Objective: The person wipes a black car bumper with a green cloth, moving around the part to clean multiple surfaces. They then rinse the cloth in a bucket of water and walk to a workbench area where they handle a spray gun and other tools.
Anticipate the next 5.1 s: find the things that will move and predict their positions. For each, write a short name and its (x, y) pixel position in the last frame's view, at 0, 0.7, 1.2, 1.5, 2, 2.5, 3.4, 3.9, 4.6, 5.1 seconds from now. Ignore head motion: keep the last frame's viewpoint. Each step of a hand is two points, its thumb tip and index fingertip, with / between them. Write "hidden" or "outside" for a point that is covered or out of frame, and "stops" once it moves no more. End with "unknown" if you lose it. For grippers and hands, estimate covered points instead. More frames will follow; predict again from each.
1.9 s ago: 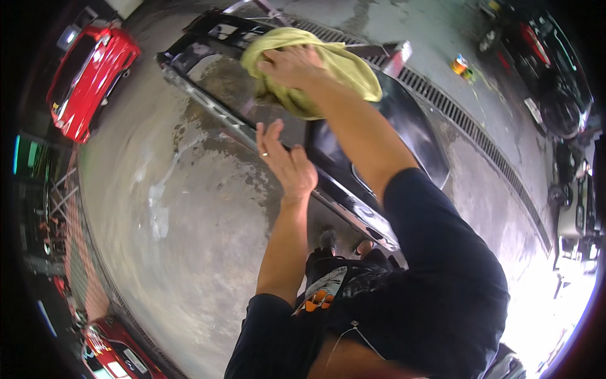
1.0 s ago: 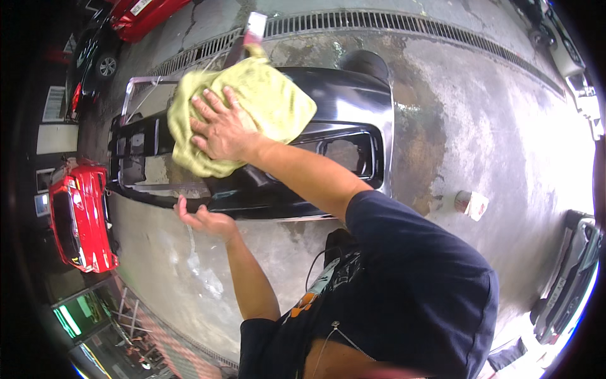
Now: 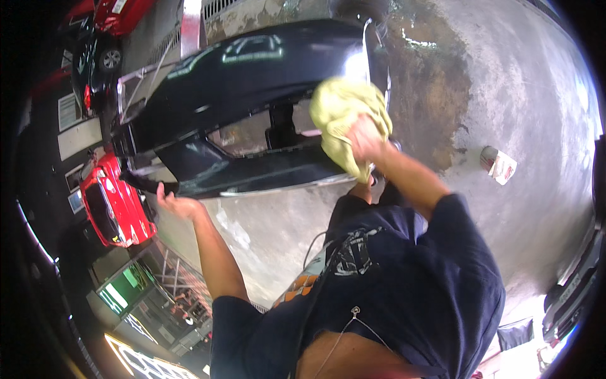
yellow-green cloth: (348, 121) (281, 163) (325, 135) (342, 151) (323, 145) (227, 172) (348, 28) (379, 147) (385, 141) (389, 127)
left hand: (167, 195)/(161, 183) (170, 191)/(163, 180) (172, 188)/(164, 178) (174, 183)/(175, 170) (171, 175)/(171, 164) (170, 169)/(153, 157) (156, 196)/(141, 185) (155, 201)/(141, 188) (158, 195)/(143, 184) (161, 181)/(146, 168)
right hand: (334, 141)/(335, 122) (274, 178)/(262, 145) (305, 149)/(313, 140) (319, 175)/(320, 155) (323, 167)/(324, 147) (227, 208)/(214, 194) (343, 38)/(341, 30) (366, 156)/(368, 142) (370, 152)/(372, 143) (385, 133)/(380, 127)

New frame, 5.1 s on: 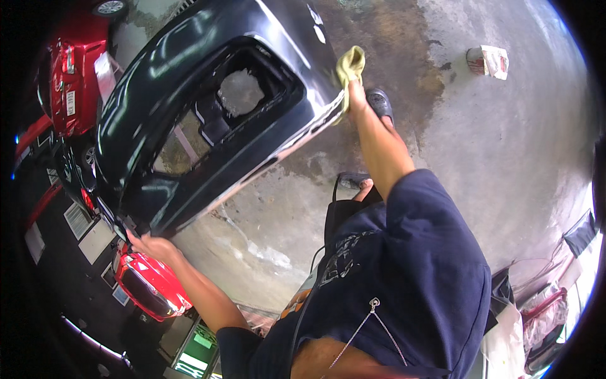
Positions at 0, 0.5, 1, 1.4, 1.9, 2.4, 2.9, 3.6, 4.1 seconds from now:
yellow-green cloth: (349, 71) (246, 168) (306, 131) (251, 189) (225, 258) (165, 222) (144, 230) (137, 241) (162, 223)
left hand: (143, 234)/(127, 228) (149, 246)/(136, 247) (271, 303)/(261, 312) (266, 271)/(250, 277) (215, 268)/(206, 247) (147, 220)/(157, 226) (133, 237)/(140, 236) (132, 237)/(141, 242) (161, 236)/(165, 215)
right hand: (349, 78)/(341, 76) (214, 178)/(227, 161) (311, 121)/(296, 108) (252, 188)/(248, 186) (224, 278)/(218, 263) (247, 219)/(246, 198) (164, 221)/(163, 206) (141, 254)/(135, 245) (157, 250)/(149, 233)

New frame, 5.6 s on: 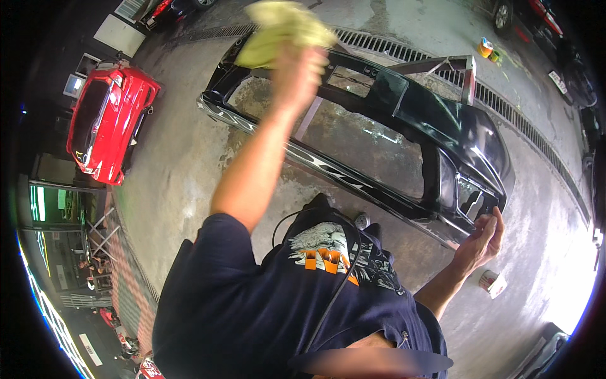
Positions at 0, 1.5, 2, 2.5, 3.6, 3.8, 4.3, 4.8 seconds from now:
yellow-green cloth: (282, 34) (292, 59) (372, 68) (265, 41) (383, 103) (464, 131) (381, 92) (244, 55)
left hand: (309, 43)/(318, 54) (298, 65)/(297, 58) (405, 91)/(403, 77) (250, 20)/(261, 25) (392, 65)/(414, 83) (355, 60)/(384, 55) (193, 86)/(200, 83) (220, 97)/(213, 79)
right hand: (496, 220)/(496, 208) (464, 221)/(469, 210) (453, 211)/(458, 200) (453, 246)/(458, 237) (393, 197)/(443, 167) (480, 111)/(501, 95) (373, 105)/(366, 86) (225, 68)/(225, 52)

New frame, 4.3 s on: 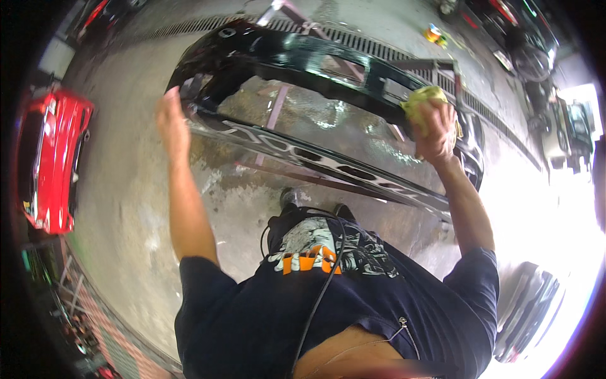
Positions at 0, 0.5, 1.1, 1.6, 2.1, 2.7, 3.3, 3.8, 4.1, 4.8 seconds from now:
yellow-green cloth: (428, 109) (246, 50) (246, 45) (235, 38) (180, 94) (192, 91) (206, 68) (208, 69) (195, 44) (212, 70)
left hand: (173, 93)/(177, 89) (210, 107)/(199, 83) (218, 106)/(196, 84) (160, 126)/(150, 124) (179, 123)/(163, 116) (179, 124)/(164, 117) (177, 123)/(164, 117) (177, 120)/(165, 115) (175, 119)/(163, 109) (173, 121)/(173, 107)
right hand: (415, 119)/(417, 102) (215, 66)/(211, 45) (220, 53)/(224, 35) (222, 40)/(227, 27) (179, 94)/(188, 84) (195, 85)/(193, 88) (203, 90)/(207, 86) (205, 88)/(212, 84) (193, 60)/(200, 58) (211, 91)/(214, 89)

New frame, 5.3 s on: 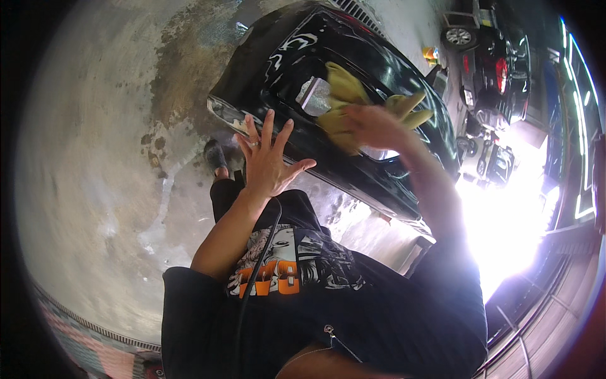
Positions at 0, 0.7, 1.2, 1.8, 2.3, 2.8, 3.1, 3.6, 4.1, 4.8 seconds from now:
yellow-green cloth: (358, 106) (338, 128) (343, 108) (344, 101) (371, 66) (288, 89) (302, 78) (285, 90) (291, 65) (253, 90)
right hand: (347, 128)/(341, 120) (340, 139)/(338, 125) (343, 130)/(335, 126) (356, 88)/(341, 79) (430, 77)/(419, 44) (381, 174)/(382, 150) (366, 193)/(367, 175) (350, 228)/(355, 212) (340, 250)/(344, 235) (329, 255)/(334, 241)

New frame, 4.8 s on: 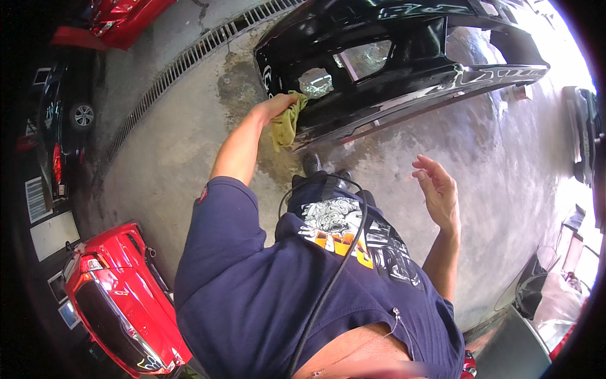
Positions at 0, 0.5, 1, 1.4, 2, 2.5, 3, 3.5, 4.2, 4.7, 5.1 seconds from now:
yellow-green cloth: (287, 119) (260, 117) (421, 30) (388, 76) (353, 119) (459, 80) (328, 122) (348, 118) (316, 135) (371, 50) (305, 55)
left hand: (297, 103)/(298, 112) (255, 100)/(258, 99) (309, 56)/(319, 38) (247, 79)/(252, 78) (215, 92)/(218, 94) (204, 99)/(206, 99) (232, 89)/(234, 87) (222, 80)/(225, 79) (237, 40)/(245, 31) (253, 45)/(257, 33) (266, 31)/(269, 34)
right hand: (419, 174)/(418, 158) (410, 166)/(408, 148) (411, 31)/(413, 15) (354, 94)/(363, 89) (334, 121)/(355, 112) (468, 80)/(466, 83) (318, 116)/(351, 125) (334, 120)/(350, 127) (313, 125)/(323, 140) (381, 42)/(402, 51) (278, 59)/(293, 54)

